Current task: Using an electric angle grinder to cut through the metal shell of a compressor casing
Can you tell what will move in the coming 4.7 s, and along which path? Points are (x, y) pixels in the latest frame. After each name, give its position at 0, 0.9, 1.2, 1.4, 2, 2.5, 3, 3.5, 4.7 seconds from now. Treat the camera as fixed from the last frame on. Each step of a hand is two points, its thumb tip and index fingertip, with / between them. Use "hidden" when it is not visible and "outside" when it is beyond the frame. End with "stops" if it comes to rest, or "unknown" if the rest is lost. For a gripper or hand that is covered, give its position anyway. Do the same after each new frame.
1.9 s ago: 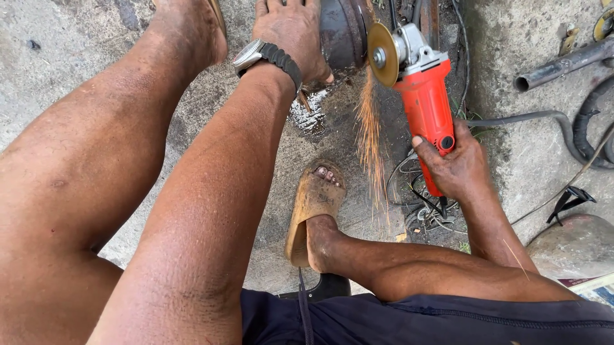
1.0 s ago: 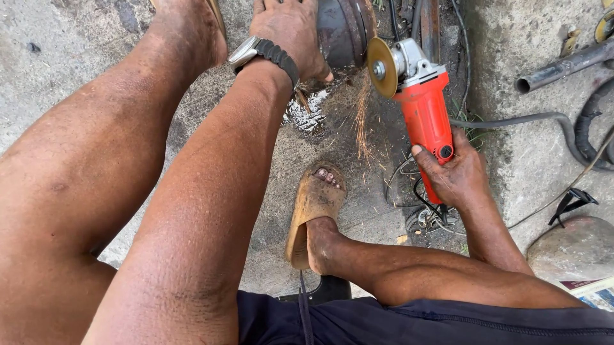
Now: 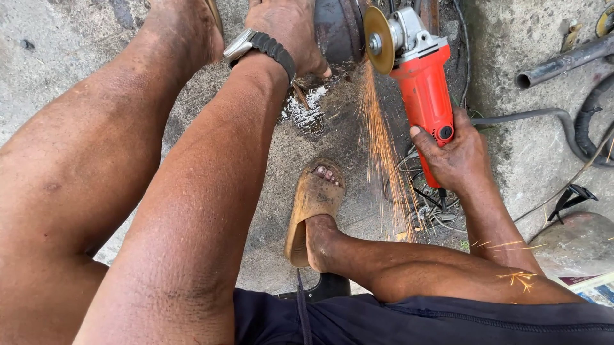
red electric angle grinder: (421, 82) (421, 96) (423, 100) (422, 80) (421, 86) (420, 100) (418, 101) (422, 92) (421, 88)
left hand: (324, 75)/(307, 6) (324, 73)/(306, 10) (325, 71)/(307, 9) (324, 72)/(306, 7) (323, 71)/(306, 8) (323, 76)/outside (321, 71)/outside (323, 69)/(303, 3) (323, 75)/outside
right hand: (418, 135)/(435, 121) (418, 144)/(439, 126) (419, 148)/(438, 134) (419, 134)/(439, 118) (418, 138)/(435, 125) (416, 147)/(437, 128) (415, 144)/(440, 125) (417, 136)/(436, 123) (416, 138)/(437, 118)

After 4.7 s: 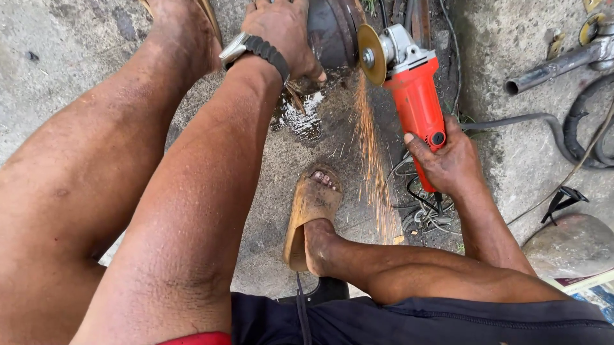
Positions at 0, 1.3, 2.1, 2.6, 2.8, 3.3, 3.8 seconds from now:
red electric angle grinder: (414, 93) (414, 97) (418, 78) (417, 77) (416, 79) (417, 76) (418, 92)
left hand: (318, 82)/(298, 6) (317, 61)/(296, 39) (317, 62)/(302, 50) stops
right hand: (411, 142)/(431, 122) (411, 144)/(431, 127) (415, 130)/(434, 112) (416, 130)/(433, 112) (414, 131)/(431, 119) (414, 128)/(432, 113) (415, 141)/(432, 126)

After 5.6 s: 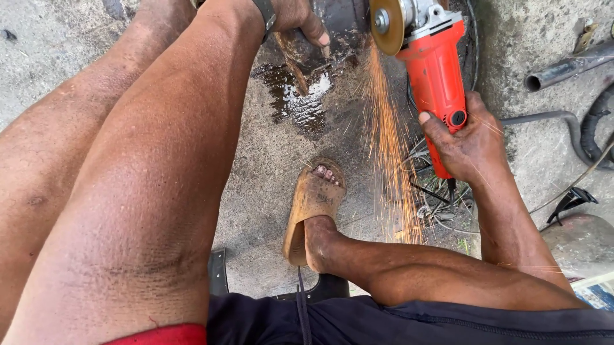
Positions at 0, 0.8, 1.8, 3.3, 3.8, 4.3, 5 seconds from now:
red electric angle grinder: (433, 64) (434, 81) (432, 79) (430, 80) (431, 79) (428, 90) (424, 96)
right hand: (428, 122)/(448, 107) (427, 136)/(447, 121) (426, 134)/(446, 120) (421, 130)/(445, 118) (422, 130)/(445, 117) (420, 140)/(440, 125) (420, 145)/(439, 128)

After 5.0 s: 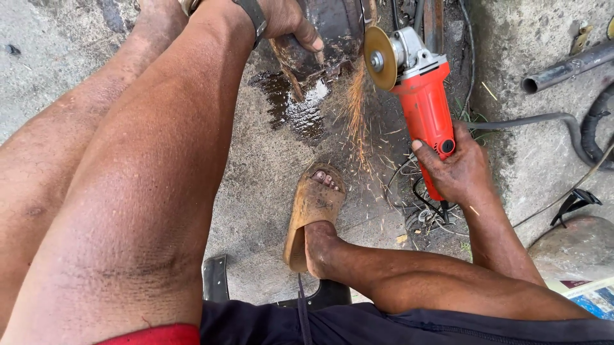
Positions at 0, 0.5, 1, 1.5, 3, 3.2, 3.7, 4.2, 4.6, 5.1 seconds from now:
red electric angle grinder: (422, 99) (422, 94) (424, 86) (421, 99) (422, 96) (421, 84) (418, 100) (417, 97) (399, 128) (416, 109)
right hand: (419, 148)/(438, 130) (420, 145)/(439, 126) (420, 140)/(439, 123) (419, 149)/(438, 128) (419, 147)/(437, 128) (419, 138)/(437, 120) (414, 148)/(435, 131) (415, 147)/(433, 131) (402, 165)/(422, 158) (408, 155)/(429, 140)

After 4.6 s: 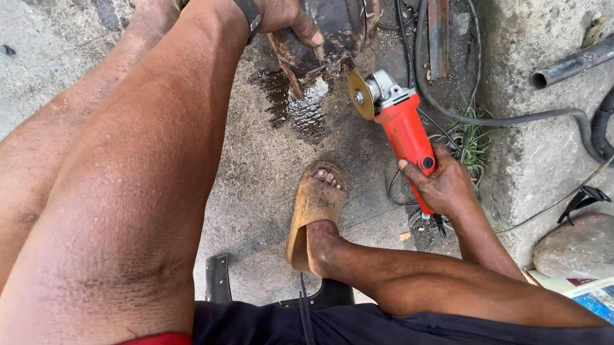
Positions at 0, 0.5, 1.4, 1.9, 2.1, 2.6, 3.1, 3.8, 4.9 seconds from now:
red electric angle grinder: (402, 127) (419, 108) (422, 94) (420, 91) (421, 98) (416, 102) (417, 95) (417, 102) (414, 103)
dark rusty metal compressor casing: (320, 24) (320, 27) (320, 27) (320, 24) (322, 13) stops
left hand: (317, 40)/(304, 27) (322, 47)/(295, 40) (318, 40)/(302, 28) (317, 41)/(302, 29) (316, 31)/(300, 12) (311, 49)/outside (313, 51)/outside stops
right hand: (405, 164)/(425, 157) (411, 154)/(433, 139) (418, 144)/(438, 121) (416, 142)/(435, 123) (416, 148)/(437, 128) (411, 148)/(437, 128) (412, 142)/(438, 120) (413, 148)/(435, 134) (410, 148)/(432, 134)

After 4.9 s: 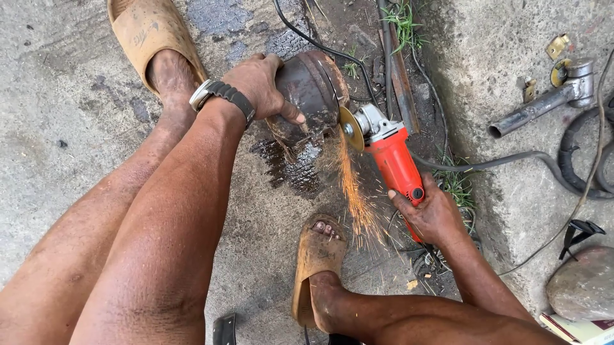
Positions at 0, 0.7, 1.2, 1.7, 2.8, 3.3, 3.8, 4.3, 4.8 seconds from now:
red electric angle grinder: (391, 157) (390, 157) (388, 165) (388, 159) (388, 164) (387, 160) (394, 179) (397, 170) (388, 166)
left hand: (297, 126)/(279, 72) (296, 126)/(279, 75) (296, 125)/(279, 72) (296, 126)/(279, 73) (296, 125)/(277, 74) (297, 126)/(277, 72) (300, 148)/(264, 137) (299, 148)/(286, 158) (264, 85)/(253, 97)
right hand: (393, 197)/(412, 182) (393, 198)/(412, 184) (393, 202)/(413, 184) (391, 197)/(410, 183) (391, 202)/(409, 189) (391, 200)/(410, 185) (392, 213)/(405, 206) (389, 206)/(399, 201) (380, 205)/(393, 197)

